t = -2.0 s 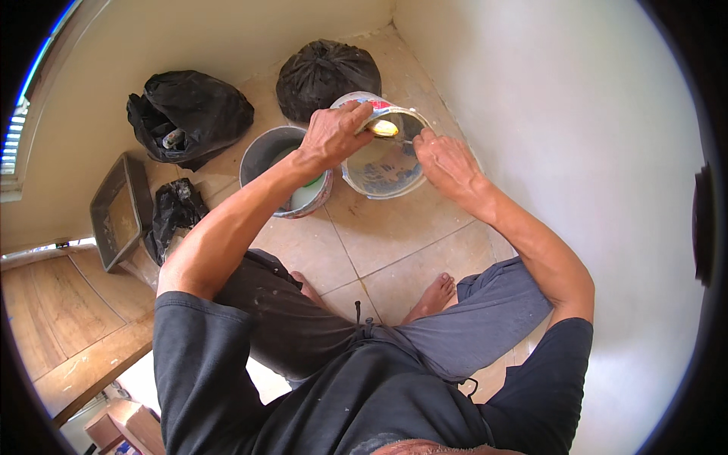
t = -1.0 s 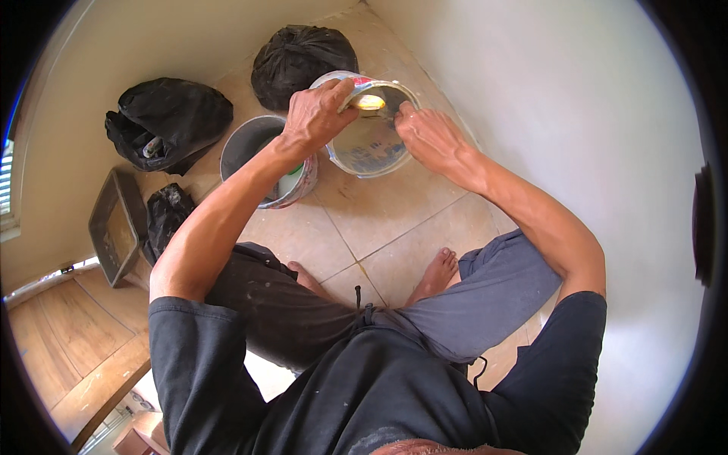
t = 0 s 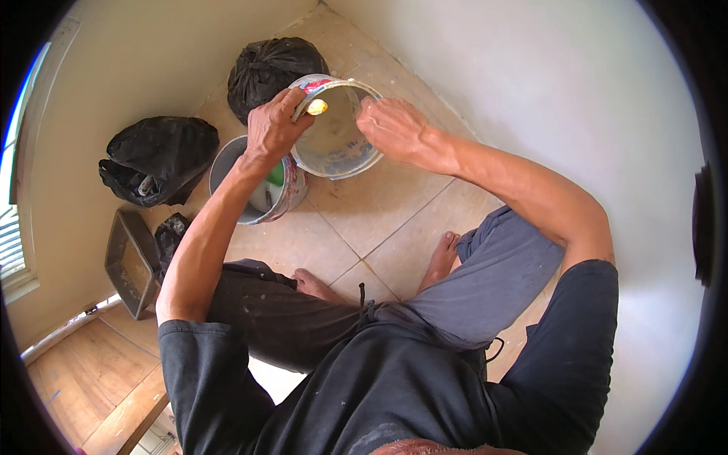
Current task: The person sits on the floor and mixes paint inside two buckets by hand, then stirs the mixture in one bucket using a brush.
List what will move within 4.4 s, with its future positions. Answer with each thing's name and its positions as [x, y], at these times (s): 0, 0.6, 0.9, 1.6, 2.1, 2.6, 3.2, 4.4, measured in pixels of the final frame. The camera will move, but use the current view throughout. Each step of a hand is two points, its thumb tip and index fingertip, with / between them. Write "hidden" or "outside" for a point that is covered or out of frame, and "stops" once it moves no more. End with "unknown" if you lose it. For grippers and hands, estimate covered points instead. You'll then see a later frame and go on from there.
metal putty knife: [355, 116] [352, 124] [346, 135] [347, 129] [352, 126] [366, 125] [363, 111] [356, 118]
yellow-handled brush: [316, 108] [322, 112] [324, 113] [330, 106] [333, 105] [338, 95] [352, 91] [333, 101]
left hand: [312, 114]/[304, 100] [316, 117]/[308, 100] [318, 117]/[312, 98] [322, 114]/[314, 96] [323, 114]/[316, 94] [327, 107]/[321, 90] [333, 103]/[328, 83] [323, 110]/[320, 88]
right hand: [374, 129]/[374, 128] [371, 132]/[371, 131] [365, 146]/[364, 143] [364, 144]/[361, 138] [371, 130]/[370, 128] [379, 122]/[383, 122] [378, 116]/[376, 111] [372, 128]/[378, 129]

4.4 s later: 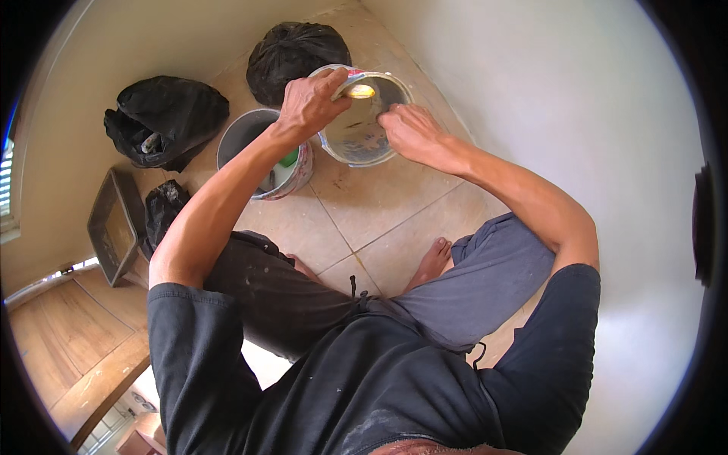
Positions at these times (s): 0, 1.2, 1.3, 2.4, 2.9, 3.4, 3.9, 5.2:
right hand: [390, 125]/[395, 127] [382, 130]/[387, 129] [384, 127]/[388, 126] [382, 127]/[386, 124] [380, 135]/[383, 133] [380, 131]/[384, 128] stops

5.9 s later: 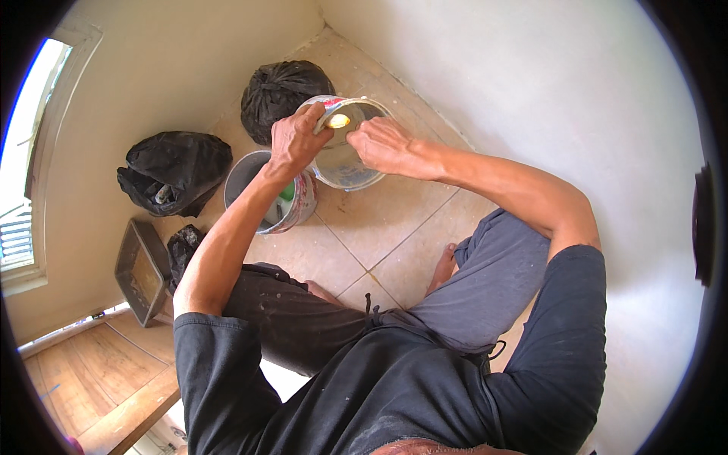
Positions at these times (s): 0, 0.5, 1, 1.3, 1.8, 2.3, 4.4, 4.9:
metal putty knife: [351, 129] [349, 141] [366, 131] [366, 135] [354, 140] [351, 124] [358, 124] [360, 122]
yellow-handled brush: [338, 122] [340, 124] [345, 117] [348, 116] [332, 115] [318, 115] [330, 116] [334, 117]
right hand: [360, 146]/[370, 148] [360, 154]/[367, 154] [376, 130]/[379, 131] [377, 129]/[379, 130] [370, 168]/[359, 163] [364, 154]/[361, 149] [365, 150]/[366, 149] [366, 151]/[367, 151]

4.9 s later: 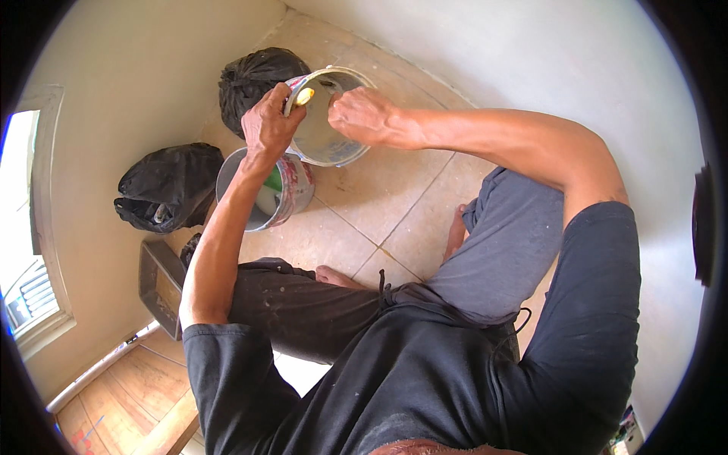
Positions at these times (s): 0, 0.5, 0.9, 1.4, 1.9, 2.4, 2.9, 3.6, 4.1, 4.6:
metal putty knife: [333, 96] [332, 95] [332, 99] [322, 110] [311, 121] [301, 133] [307, 137] [311, 135] [318, 126] [321, 129]
yellow-handled brush: [304, 97] [310, 94] [300, 93] [281, 101] [280, 103] [291, 101] [297, 103] [297, 105] [315, 89] [318, 97]
left hand: [303, 106]/[287, 100] [308, 102]/[291, 100] [300, 100]/[286, 97] [288, 104]/[279, 97] [288, 105]/[278, 98] [295, 105]/[283, 99] [296, 110]/[285, 97] [300, 108]/[290, 96] [305, 105]/[296, 86] [309, 105]/[302, 87]
right hand: [346, 124]/[348, 123] [345, 128]/[348, 126] [347, 124]/[345, 121] [327, 117]/[330, 114] [317, 127]/[322, 122] [323, 127]/[323, 123] [328, 137]/[328, 134] [330, 131]/[334, 127] [338, 124]/[339, 122] [344, 135]/[351, 134]

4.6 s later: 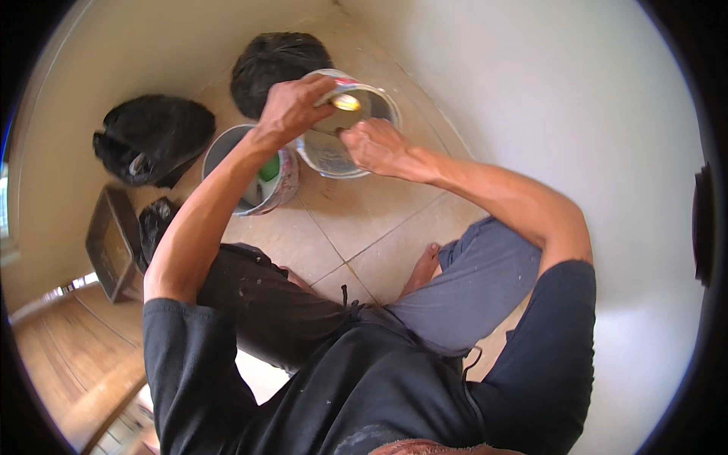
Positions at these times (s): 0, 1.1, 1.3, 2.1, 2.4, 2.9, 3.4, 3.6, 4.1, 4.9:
metal putty knife: [333, 133] [341, 132] [345, 136] [356, 113] [359, 121] [357, 127] [357, 127] [357, 124] stops
right hand: [353, 147]/[359, 148] [353, 148]/[362, 147] [358, 148]/[365, 146] [367, 129]/[371, 130] [372, 140]/[375, 142] [372, 139]/[377, 142] [372, 144]/[376, 143] [371, 144]/[375, 142] [373, 138]/[376, 136] [372, 138]/[378, 135]

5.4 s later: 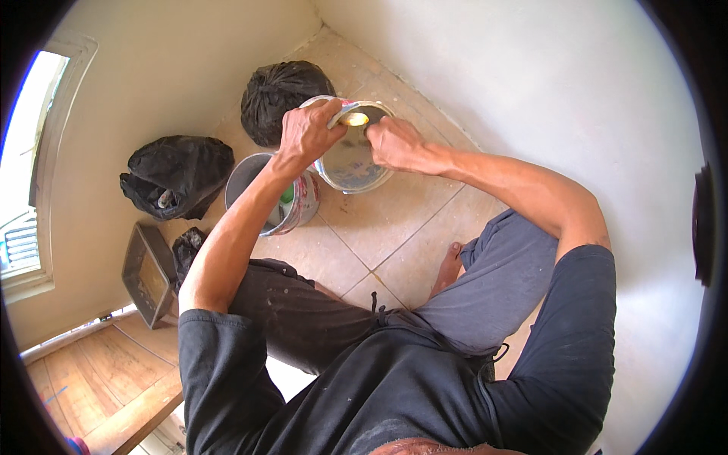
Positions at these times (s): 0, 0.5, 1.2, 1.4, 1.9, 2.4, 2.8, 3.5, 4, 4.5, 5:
metal putty knife: [364, 134] [363, 135] [363, 139] [365, 136] [363, 136] [357, 132] [336, 148] [371, 126] [364, 127] [351, 133] [352, 139]
yellow-handled brush: [354, 119] [354, 119] [353, 121] [354, 122] [350, 120] [348, 120] [348, 115] [374, 97] [378, 101] [332, 111] [341, 106]
left hand: [343, 126]/[338, 113] [343, 126]/[338, 113] [343, 127]/[337, 115] [343, 128]/[338, 113] [339, 127]/[335, 111] [338, 126]/[335, 109] [338, 121]/[337, 103] [360, 106]/[354, 96] [354, 109]/[353, 94] [325, 118]/[319, 105] [330, 114]/[323, 103]
right hand: [378, 149]/[383, 145] [378, 149]/[382, 144] [377, 149]/[383, 145] [376, 148]/[382, 145] [375, 150]/[381, 146] [372, 142]/[377, 144] [364, 153]/[369, 154] [378, 142]/[370, 141] [372, 130]/[376, 129] [382, 134]/[386, 134] [391, 128]/[386, 127]

